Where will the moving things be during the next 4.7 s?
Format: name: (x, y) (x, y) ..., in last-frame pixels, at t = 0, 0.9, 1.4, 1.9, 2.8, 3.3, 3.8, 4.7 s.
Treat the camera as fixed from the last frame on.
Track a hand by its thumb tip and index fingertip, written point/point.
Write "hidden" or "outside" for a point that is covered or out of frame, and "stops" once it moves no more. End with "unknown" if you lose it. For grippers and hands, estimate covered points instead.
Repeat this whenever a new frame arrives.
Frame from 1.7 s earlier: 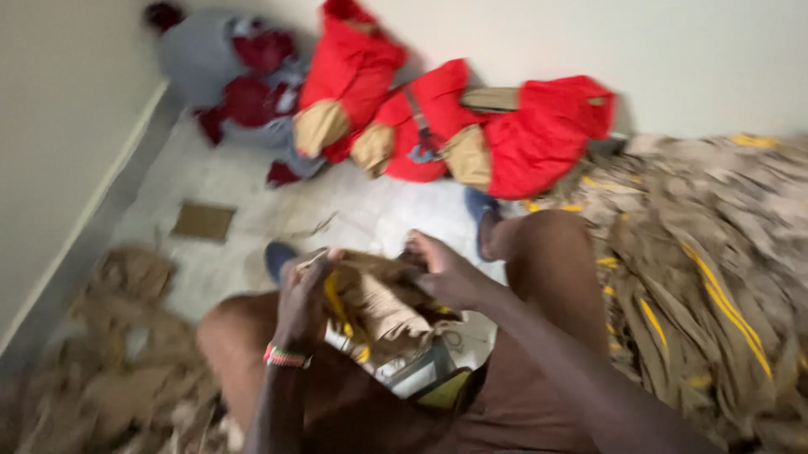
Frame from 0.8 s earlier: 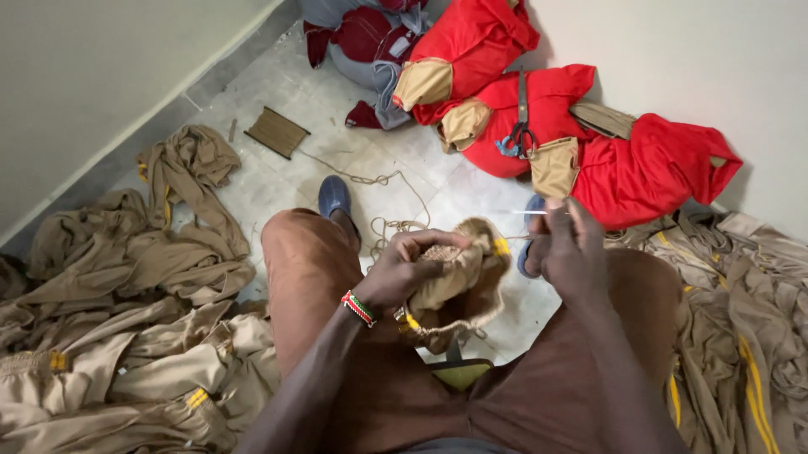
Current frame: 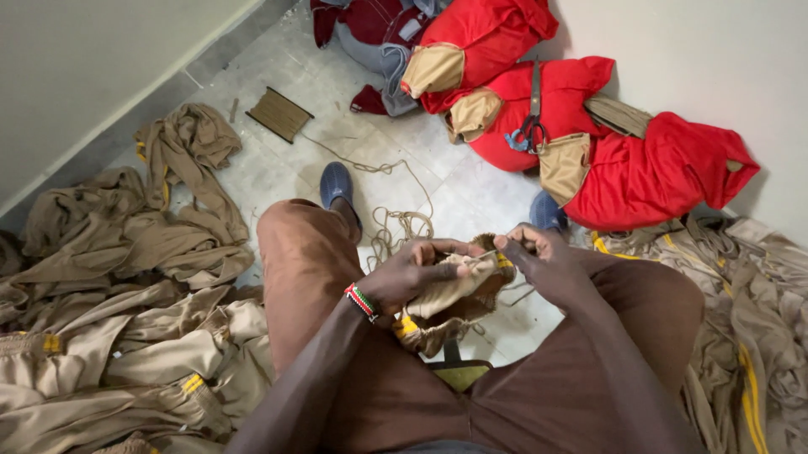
tan trousers with yellow stripes: (452, 296) (453, 301) (451, 299) (452, 302) (438, 305) (456, 297) (468, 295) (483, 284)
left hand: (465, 275)/(481, 255) (459, 267)/(465, 266) (454, 260)/(460, 261) (455, 271)/(461, 271) (459, 270)/(471, 258) (455, 261)/(454, 250) (452, 260)/(459, 245) (463, 267)/(464, 263)
right hand: (499, 236)/(512, 260) (520, 253)/(515, 260) (545, 235)/(535, 243) (510, 263)/(492, 253) (469, 269)/(474, 279) (485, 258)/(485, 270) (481, 251)/(478, 256) (502, 245)/(513, 263)

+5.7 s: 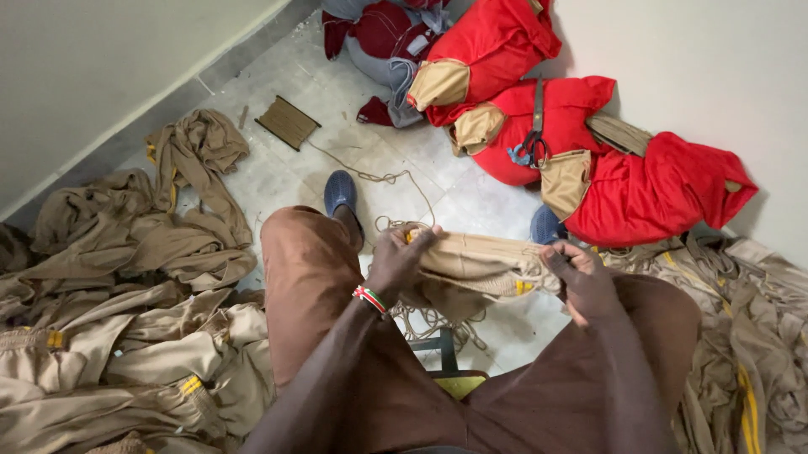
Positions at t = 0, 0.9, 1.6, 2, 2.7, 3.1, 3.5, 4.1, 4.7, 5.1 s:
tan trousers with yellow stripes: (477, 267) (470, 297) (479, 288) (471, 289) (485, 284) (477, 290) (488, 286) (465, 298) (480, 267) (473, 302)
tan drawstring cord: (398, 227) (400, 239) (401, 242) (398, 245) (396, 243) (395, 244) (399, 242) (401, 241) (402, 230) (395, 237)
left hand: (451, 237)/(442, 256) (465, 269)/(463, 262) (452, 260)/(449, 269) (462, 270)/(465, 268) (463, 272)/(470, 265) (438, 268)/(448, 255) (472, 266)/(472, 261) (473, 276)/(459, 286) (446, 249)/(451, 263) (460, 264)/(458, 259)
right hand: (538, 253)/(535, 265) (471, 272)/(470, 261) (579, 234)/(503, 240) (481, 274)/(486, 261) (506, 261)/(503, 267) (481, 265)/(486, 254) (515, 253)/(521, 256) (499, 244)/(469, 269) (537, 254)/(547, 242) (470, 260)/(477, 247)

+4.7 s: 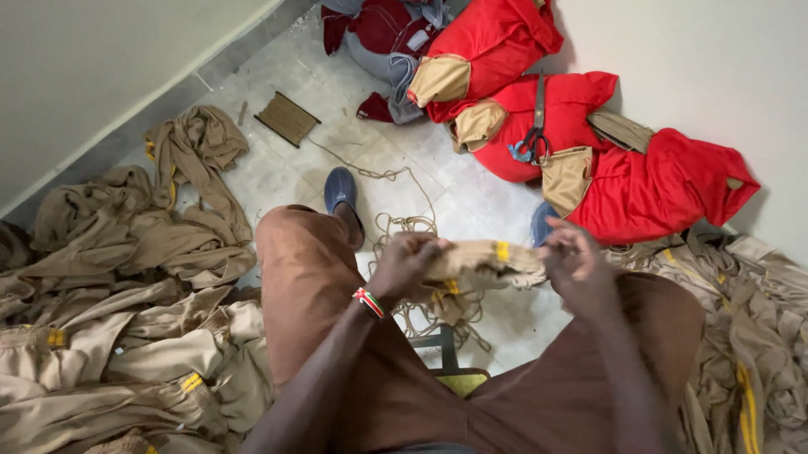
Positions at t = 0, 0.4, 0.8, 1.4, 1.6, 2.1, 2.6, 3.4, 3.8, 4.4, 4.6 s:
tan trousers with yellow stripes: (480, 267) (472, 302) (476, 282) (475, 282) (475, 294) (486, 293) (430, 253) (462, 279) (480, 299) (482, 283) (472, 297)
tan drawstring cord: (401, 230) (395, 237) (395, 234) (396, 234) (399, 237) (401, 243) (449, 306) (389, 236) stops
left hand: (446, 249)/(450, 263) (459, 264)/(457, 259) (447, 264)/(459, 256) (444, 264)/(456, 252) (471, 272)/(475, 274) (478, 267)/(468, 289) (435, 238)/(430, 255) (464, 257)/(457, 283) (472, 260)/(475, 262) (468, 263)/(471, 254) (469, 268)/(477, 259)
right hand: (537, 254)/(546, 242) (470, 261)/(476, 247) (519, 258)/(519, 263) (497, 255)/(503, 259) (488, 257)/(498, 265) (514, 230)/(483, 261) (511, 231)/(499, 233) (527, 249)/(539, 217) (471, 249)/(478, 233) (509, 258)/(507, 254) (468, 266)/(474, 246)

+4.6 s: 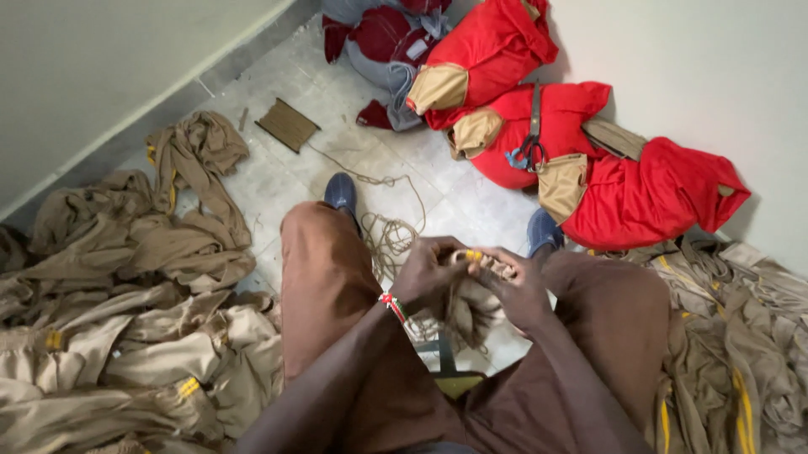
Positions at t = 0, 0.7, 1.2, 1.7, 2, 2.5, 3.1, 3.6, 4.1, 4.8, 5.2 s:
tan trousers with yellow stripes: (470, 298) (457, 314) (480, 269) (475, 275) (445, 275) (471, 270) (473, 271) (461, 295) (428, 275) (463, 275) (436, 298)
tan drawstring cord: (389, 240) (385, 241) (382, 229) (383, 237) (378, 227) (377, 241) (377, 239) (381, 242) stops
left hand: (467, 269)/(475, 260) (473, 277)/(467, 281) (442, 235)/(435, 258) (435, 264)/(436, 286) (440, 241)/(442, 251) (452, 239)/(454, 232) (440, 254)/(452, 247) (465, 248)/(463, 252) (441, 211)/(446, 213) (455, 264)/(461, 267) (444, 257)/(425, 273)
right hand: (466, 267)/(472, 247) (476, 245)/(473, 274) (554, 240)/(551, 251) (534, 241)/(546, 238) (470, 269)/(481, 207) (481, 228)/(482, 227) (507, 244)/(511, 250) (480, 252)/(486, 261) (443, 236)/(441, 245) (501, 220)/(469, 226) (535, 221)/(530, 234)

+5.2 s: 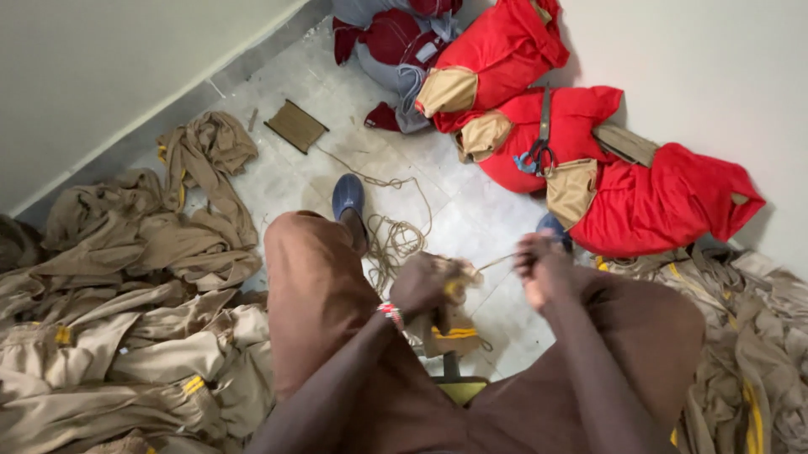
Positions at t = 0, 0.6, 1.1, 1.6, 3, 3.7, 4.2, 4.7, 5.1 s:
tan trousers with yellow stripes: (447, 303) (416, 264) (413, 261) (480, 277) (446, 249) (463, 228) (459, 210) (451, 213) (451, 213)
scissors with blue-wrapped handle: (543, 141) (543, 141) (543, 141) (543, 141) (543, 141) (543, 141) (541, 128) (526, 193) (449, 259)
long metal threading needle: hidden (633, 235) hidden hidden hidden hidden (551, 142) (553, 211) (538, 215)
tan drawstring cord: (395, 245) (478, 224) (397, 234) (390, 247) (392, 280) (403, 231) (400, 247) (392, 245) (386, 240)
left hand: (455, 262)/(436, 277) (379, 213)/(382, 237) (461, 273)/(466, 269) (446, 253)/(452, 249) (381, 202)/(384, 203) (453, 209)/(453, 210) (455, 210)/(459, 216) (423, 237)/(429, 240) (410, 236)/(417, 244)
right hand: (547, 227)/(541, 239) (629, 231)/(619, 230) (469, 243)/(480, 248) (507, 254)/(532, 244) (525, 277)/(555, 291) (507, 221)/(518, 230) (530, 166)/(554, 151) (530, 203)/(522, 214) (457, 271)/(453, 282)

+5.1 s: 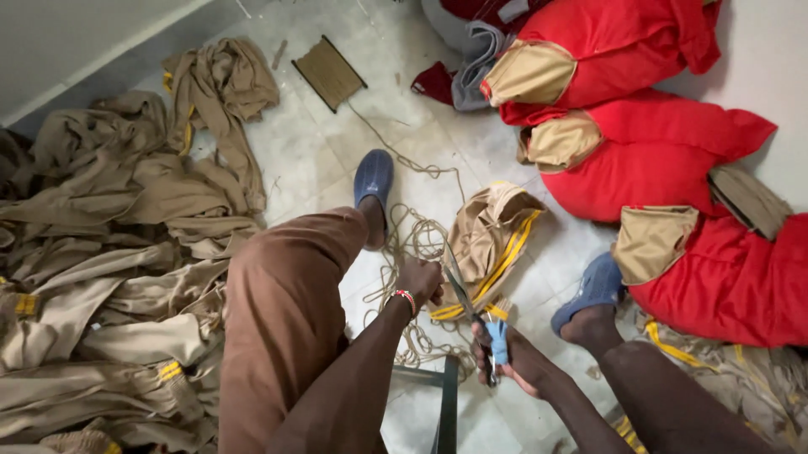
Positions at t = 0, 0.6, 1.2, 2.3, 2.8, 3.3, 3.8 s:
tan trousers with yellow stripes: (490, 250) (490, 250) (491, 238) hidden outside hidden hidden
scissors with blue-wrapped handle: (477, 318) (556, 262) (633, 158) stops
long metal threading needle: (602, 282) (572, 275) hidden hidden hidden hidden (519, 363)
tan drawstring cord: (407, 271) (414, 258) (410, 257) hidden outside (442, 434) (410, 330)
left hand: (437, 274)/(443, 285) (451, 249)/(456, 260) (464, 281)/(464, 294) outside outside (476, 358)/(481, 353) (492, 345)/(493, 340)
right hand: (483, 329)/(475, 339) (565, 259)/(559, 269) (495, 205)/(520, 202) unknown

